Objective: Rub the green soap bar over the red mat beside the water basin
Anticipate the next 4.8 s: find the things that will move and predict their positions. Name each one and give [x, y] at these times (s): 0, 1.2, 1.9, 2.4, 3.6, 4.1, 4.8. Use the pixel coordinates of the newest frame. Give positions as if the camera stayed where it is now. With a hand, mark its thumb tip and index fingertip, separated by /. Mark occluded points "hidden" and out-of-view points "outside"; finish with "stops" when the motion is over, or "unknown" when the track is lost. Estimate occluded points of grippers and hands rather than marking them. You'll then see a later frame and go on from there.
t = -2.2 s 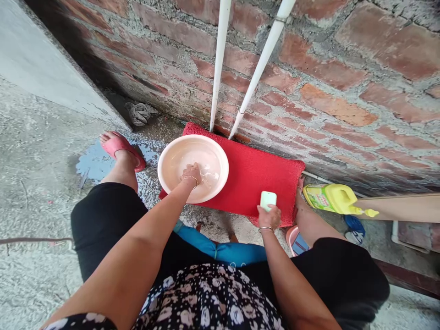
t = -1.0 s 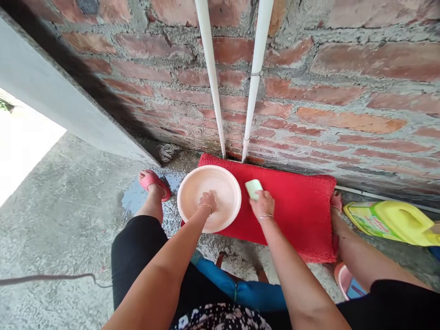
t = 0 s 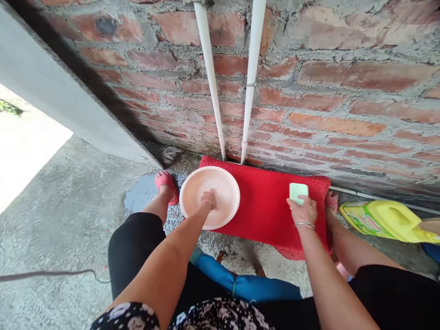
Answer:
pale green soap bar: [298, 193] [259, 231] [261, 229] [300, 231] [313, 231] [301, 223] [287, 213]
left hand: [217, 211]/[212, 193] [214, 212]/[215, 206] [215, 208]/[215, 201] [232, 222]/[228, 215] stops
right hand: [287, 200]/[296, 197] [261, 246]/[265, 237] [262, 244]/[266, 234] [292, 238]/[300, 233] [306, 238]/[315, 235] unknown

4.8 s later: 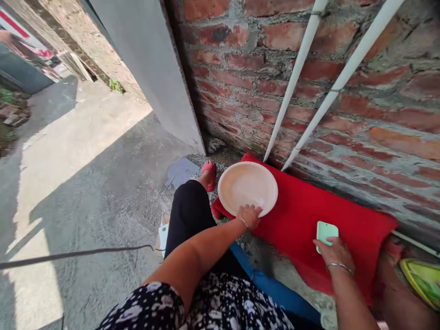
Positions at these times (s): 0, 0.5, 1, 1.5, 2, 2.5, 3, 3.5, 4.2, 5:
pale green soap bar: [327, 236] [294, 215] [294, 214] [333, 230] [348, 236] [283, 197] [363, 247] [364, 233] [307, 209] [316, 226]
left hand: [261, 220]/[260, 211] [261, 219]/[261, 210] [261, 218]/[262, 210] [261, 218]/[262, 211] [261, 218]/[262, 211] [258, 216]/[262, 209] [258, 215]/[260, 208] [256, 212]/[258, 206] stops
right hand: [315, 238]/[324, 238] [287, 222]/[294, 218] [287, 221]/[295, 218] [318, 233]/[331, 236] [329, 235]/[342, 239] [279, 205]/[285, 203] [347, 246]/[359, 251] [349, 236]/[363, 238] [302, 218]/[309, 214] [309, 237]/[317, 232]

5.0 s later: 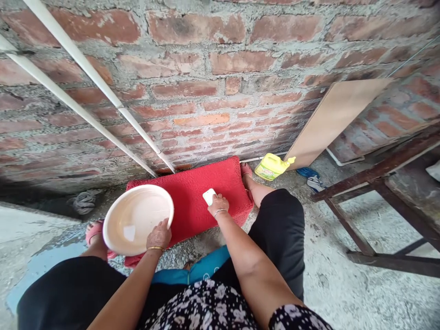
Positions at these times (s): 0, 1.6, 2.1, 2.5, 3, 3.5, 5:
pale green soap bar: [210, 196] [194, 200] [215, 191] [183, 192] [182, 186] [192, 180] [226, 180]
left hand: [168, 227]/[168, 220] [171, 215]/[169, 208] [164, 226]/[147, 216] unknown
right hand: [210, 207]/[213, 199] [192, 211]/[197, 205] [209, 200]/[215, 195] [183, 200]/[188, 194] [180, 194]/[186, 187] [189, 188]/[195, 181] [222, 187]/[227, 182]

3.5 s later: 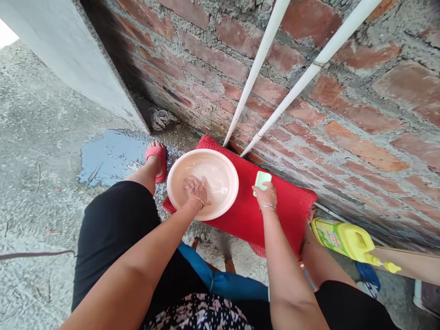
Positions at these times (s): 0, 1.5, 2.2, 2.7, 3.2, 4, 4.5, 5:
pale green soap bar: [263, 182] [294, 211] [265, 202] [278, 217] [285, 231] [267, 230] [282, 243] [295, 254]
right hand: [255, 187]/[263, 184] [283, 214]/[292, 212] [259, 209]/[266, 205] [268, 221]/[276, 220] [274, 235]/[283, 234] [257, 237]/[265, 240] [272, 249]/[278, 250] [283, 251]/[289, 252]

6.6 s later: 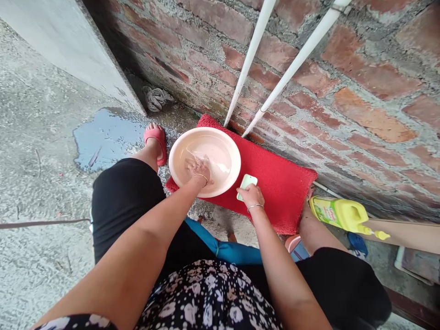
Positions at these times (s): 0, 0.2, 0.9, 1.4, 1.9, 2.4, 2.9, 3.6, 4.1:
pale green soap bar: [248, 184] [241, 178] [256, 179] [249, 167] [245, 165] [256, 171] [259, 176] [256, 173] [268, 181]
right hand: [237, 189]/[244, 191] [232, 183]/[238, 184] [245, 183]/[252, 184] [242, 173]/[248, 172] [239, 171]/[244, 171] [247, 177]/[253, 177] [249, 180]/[256, 180] [247, 179]/[253, 179] [258, 184]/[264, 186]

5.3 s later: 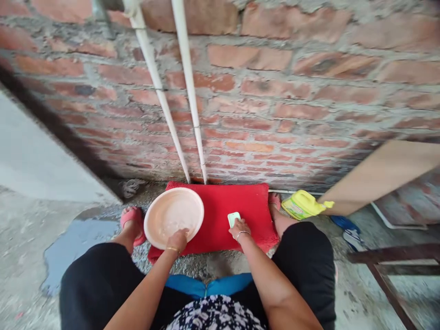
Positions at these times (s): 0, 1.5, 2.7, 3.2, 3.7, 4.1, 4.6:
pale green soap bar: [234, 220] [237, 222] [247, 206] [222, 189] [267, 198] [213, 207] [264, 209]
left hand: [184, 235]/[189, 231] [191, 240]/[198, 231] [200, 235]/[199, 224] stops
right hand: [233, 230]/[237, 222] [234, 230]/[238, 225] [241, 210]/[248, 205] [221, 197]/[223, 190] [259, 202]/[267, 200] [215, 217]/[215, 209] [257, 214]/[265, 210]

